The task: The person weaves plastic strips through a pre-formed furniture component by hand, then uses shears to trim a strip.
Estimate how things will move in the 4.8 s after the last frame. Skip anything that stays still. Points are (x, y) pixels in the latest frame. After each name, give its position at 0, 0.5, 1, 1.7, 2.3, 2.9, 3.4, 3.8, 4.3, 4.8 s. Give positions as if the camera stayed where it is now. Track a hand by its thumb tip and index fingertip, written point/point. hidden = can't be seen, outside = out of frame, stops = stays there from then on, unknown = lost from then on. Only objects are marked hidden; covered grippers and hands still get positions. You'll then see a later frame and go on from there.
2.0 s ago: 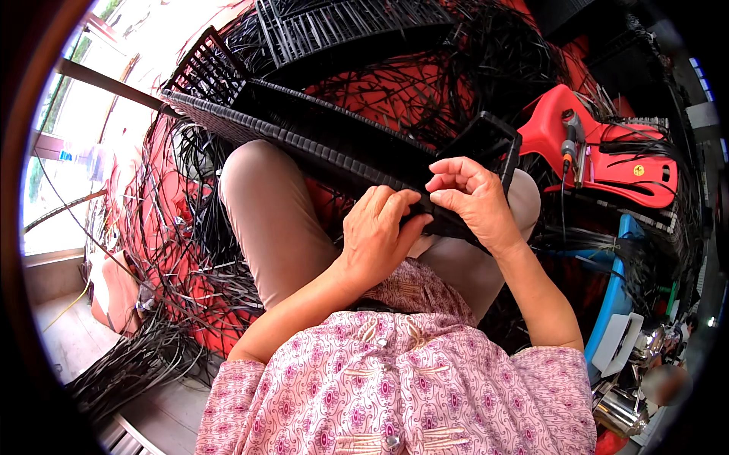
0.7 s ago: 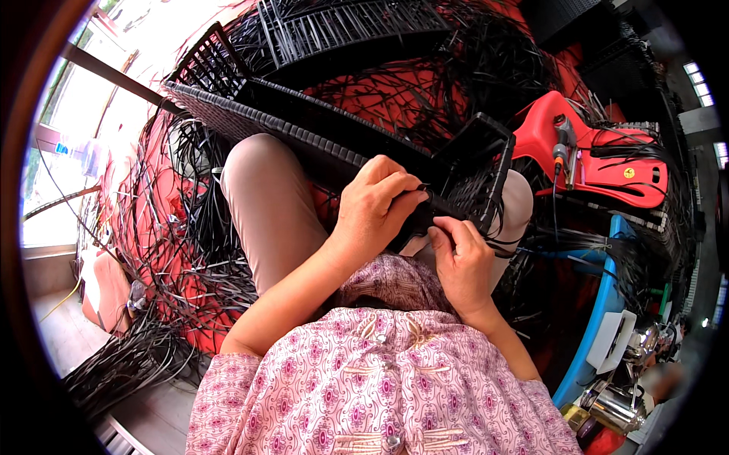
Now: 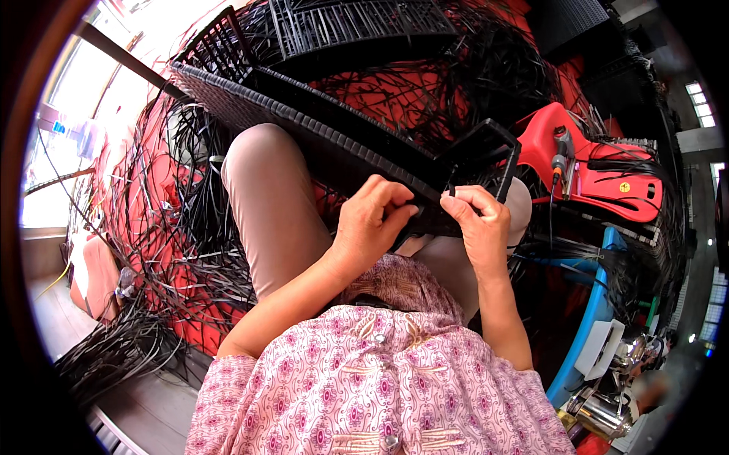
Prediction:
black plastic weaving strip: (451, 188) (480, 189) (477, 189) (465, 162) (461, 157) (447, 187) (446, 190) (437, 198) (439, 194) (439, 191)
left hand: (409, 208)/(407, 193) (423, 223)/(426, 204) (435, 222)/(429, 209) (432, 220)/(426, 213) (436, 216)/(426, 212) (430, 222)/(425, 210) (430, 221)/(425, 209) (428, 223)/(424, 209) (426, 217)/(425, 206) (427, 215)/(425, 206)
right hand: (444, 200)/(450, 199) (466, 203)/(464, 202) (464, 210)/(461, 210) (459, 169)/(477, 130) (461, 171)/(454, 149) (440, 165)/(432, 174) (445, 164)/(438, 165) (428, 190)/(419, 187) (422, 197)/(417, 194) (424, 196)/(412, 191)

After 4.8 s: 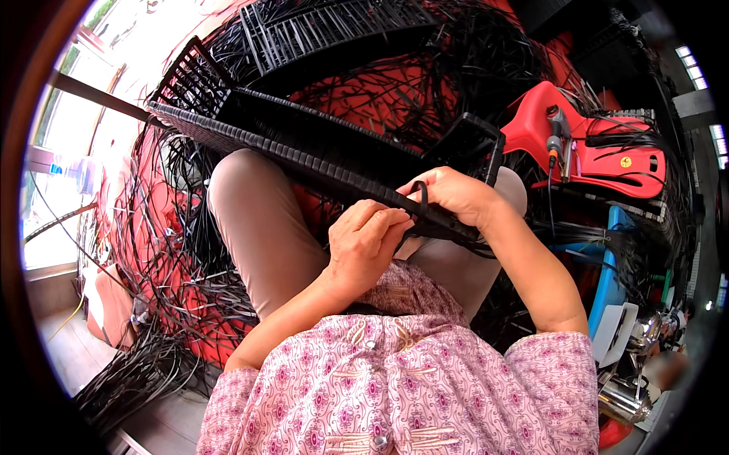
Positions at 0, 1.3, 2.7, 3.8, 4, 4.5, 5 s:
black plastic weaving strip: (420, 196) (426, 176) (406, 213) (420, 190) (423, 181) (413, 197) (409, 199)
left hand: (408, 222)/(403, 215) (442, 143)/(433, 144) (399, 228)/(395, 215) (408, 203)/(402, 193) (409, 203)/(404, 193) (397, 206)/(395, 196) (404, 227)/(402, 211)
right hand: (407, 202)/(395, 197) (417, 219)/(429, 194) (412, 198)/(397, 192) (422, 185)/(410, 183) (421, 177)/(413, 178) (401, 190)/(401, 194) (397, 192)/(395, 198)

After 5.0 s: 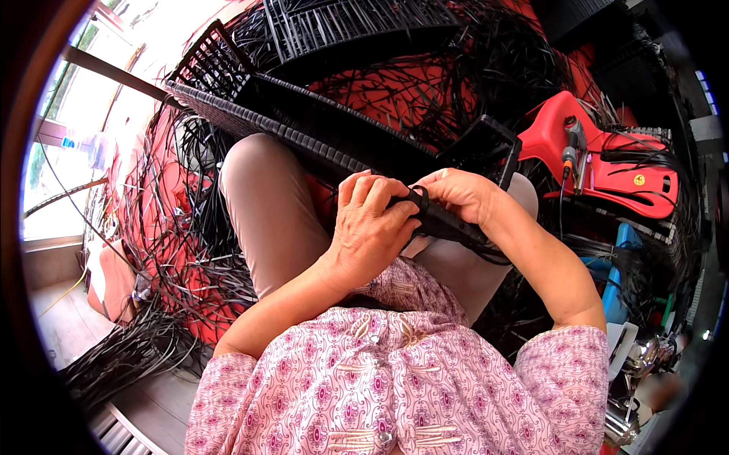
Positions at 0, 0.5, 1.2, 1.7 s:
black plastic weaving strip: (420, 198) (417, 216) (410, 218) (421, 192)
left hand: (413, 225)/(413, 209) (404, 227)/(405, 221) (399, 227)/(399, 222) (425, 174)/(420, 167)
right hand: (409, 190)/(406, 196) (438, 198)/(414, 183) (424, 215)/(427, 195) (418, 216)/(429, 200)

